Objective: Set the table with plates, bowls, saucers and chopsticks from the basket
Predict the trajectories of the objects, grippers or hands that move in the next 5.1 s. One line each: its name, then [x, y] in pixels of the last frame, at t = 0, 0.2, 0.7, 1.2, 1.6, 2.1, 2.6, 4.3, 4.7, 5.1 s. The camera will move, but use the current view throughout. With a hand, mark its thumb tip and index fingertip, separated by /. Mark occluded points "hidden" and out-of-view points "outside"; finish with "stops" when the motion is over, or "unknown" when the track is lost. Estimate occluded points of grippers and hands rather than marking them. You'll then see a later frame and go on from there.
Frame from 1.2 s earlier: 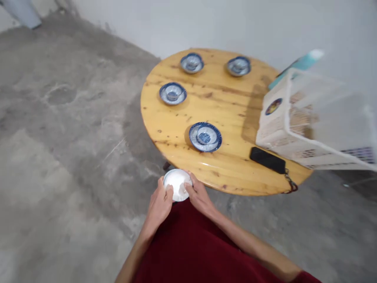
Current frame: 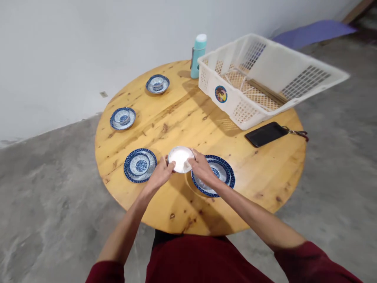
small white saucer: [180, 159] [175, 141] [168, 123] [168, 122] [167, 121] [169, 115] [235, 130] [252, 156] [251, 156] [253, 160]
left hand: [175, 161]/[174, 159] [170, 142]/[170, 141] unknown
right hand: [189, 160]/[181, 149] [182, 142]/[179, 135] [172, 126]/[172, 122] unknown

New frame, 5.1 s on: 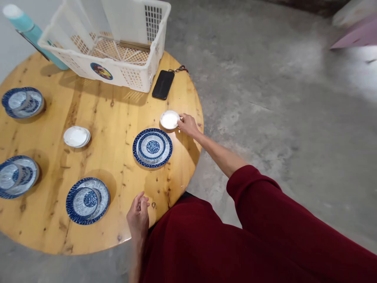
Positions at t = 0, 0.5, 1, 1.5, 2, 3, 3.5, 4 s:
small white saucer: [170, 119] [170, 120] [170, 119] [170, 122] [171, 127] stops
small white saucer: [76, 136] [76, 136] [76, 136] [76, 136] [76, 136] [76, 136] [82, 143] [87, 142]
left hand: [144, 198]/[144, 193] [143, 200]/[142, 195] [152, 202]/[150, 198] [158, 208]/[157, 204] [151, 228]/[153, 218] outside/[91, 267] [67, 251]/[80, 239] [67, 233]/[78, 225]
right hand: [179, 122]/[176, 119] [187, 126]/[185, 124] [177, 121]/[176, 122] [178, 123]/[177, 124] [199, 158]/[198, 154] [102, 200]/[106, 199] [87, 145]/[92, 152] [88, 142]/[93, 140]

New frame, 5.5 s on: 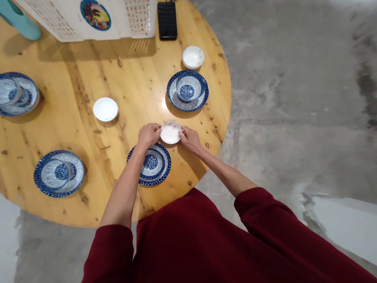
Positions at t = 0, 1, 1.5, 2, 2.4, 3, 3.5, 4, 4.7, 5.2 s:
small white saucer: [105, 108] [105, 108] [108, 115] [99, 119] [109, 170] [109, 184] [108, 183] stops
small white saucer: hidden hidden hidden [114, 118] [114, 118] [114, 118] [114, 118] [114, 118] [111, 117] [119, 173]
left hand: [159, 130]/[163, 128] [101, 121]/[100, 125] [101, 124]/[101, 122] [91, 129]/[93, 124] [103, 180]/[105, 172] [106, 194]/[104, 187] [106, 193]/[106, 187] [107, 191]/[106, 186] [99, 201]/[101, 196] [111, 211]/[117, 201]
right hand: [179, 132]/[176, 129] [174, 124]/[171, 121] [170, 135]/[169, 134] [163, 136]/[163, 133] [118, 161]/[120, 155] [115, 174]/[113, 175] [114, 173]/[113, 173] [114, 171]/[112, 171] [116, 122]/[116, 123] [127, 172]/[123, 173]

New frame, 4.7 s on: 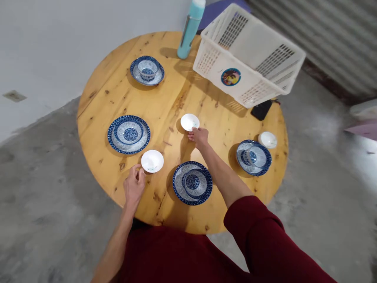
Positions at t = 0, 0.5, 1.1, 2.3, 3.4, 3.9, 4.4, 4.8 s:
small white saucer: [190, 122] [175, 164] [163, 213] [63, 178] [100, 103] [114, 102] [124, 93] [127, 89]
left hand: [141, 171]/[141, 167] [158, 187]/[159, 183] [154, 223]/[155, 220] [47, 184]/[56, 178] [89, 101]/[93, 104] [104, 98]/[108, 101] [115, 91]/[117, 95] [120, 88]/[123, 91]
right hand: [192, 128]/[192, 129] [186, 169]/[182, 167] [173, 217]/[170, 215] [124, 183]/[123, 185] [149, 162]/[149, 166] [149, 164]/[151, 165] [147, 165]/[150, 171] [147, 163]/[152, 168]

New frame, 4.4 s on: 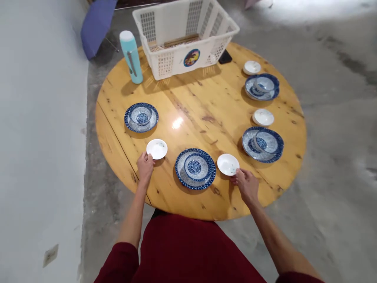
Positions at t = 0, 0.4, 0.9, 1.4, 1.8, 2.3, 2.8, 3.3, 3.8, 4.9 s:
small white saucer: [157, 149] [148, 144] [152, 145] [153, 146] [154, 146] [153, 144] [153, 138] stops
left hand: [151, 155]/[153, 156] [144, 150]/[146, 149] [148, 151]/[150, 151] [148, 151]/[150, 152] [148, 150]/[150, 152] [148, 149]/[150, 149] [140, 158]/[141, 159] [177, 180]/[174, 174] [337, 263]/[332, 262] [372, 160]/[371, 164]
right hand: [236, 170]/[235, 170] [242, 168]/[244, 167] [163, 146]/[163, 146] [165, 148]/[163, 148] [164, 148]/[162, 148] [163, 146]/[161, 146] [168, 154]/[167, 148] [225, 213]/[215, 205] outside/[335, 271] unknown

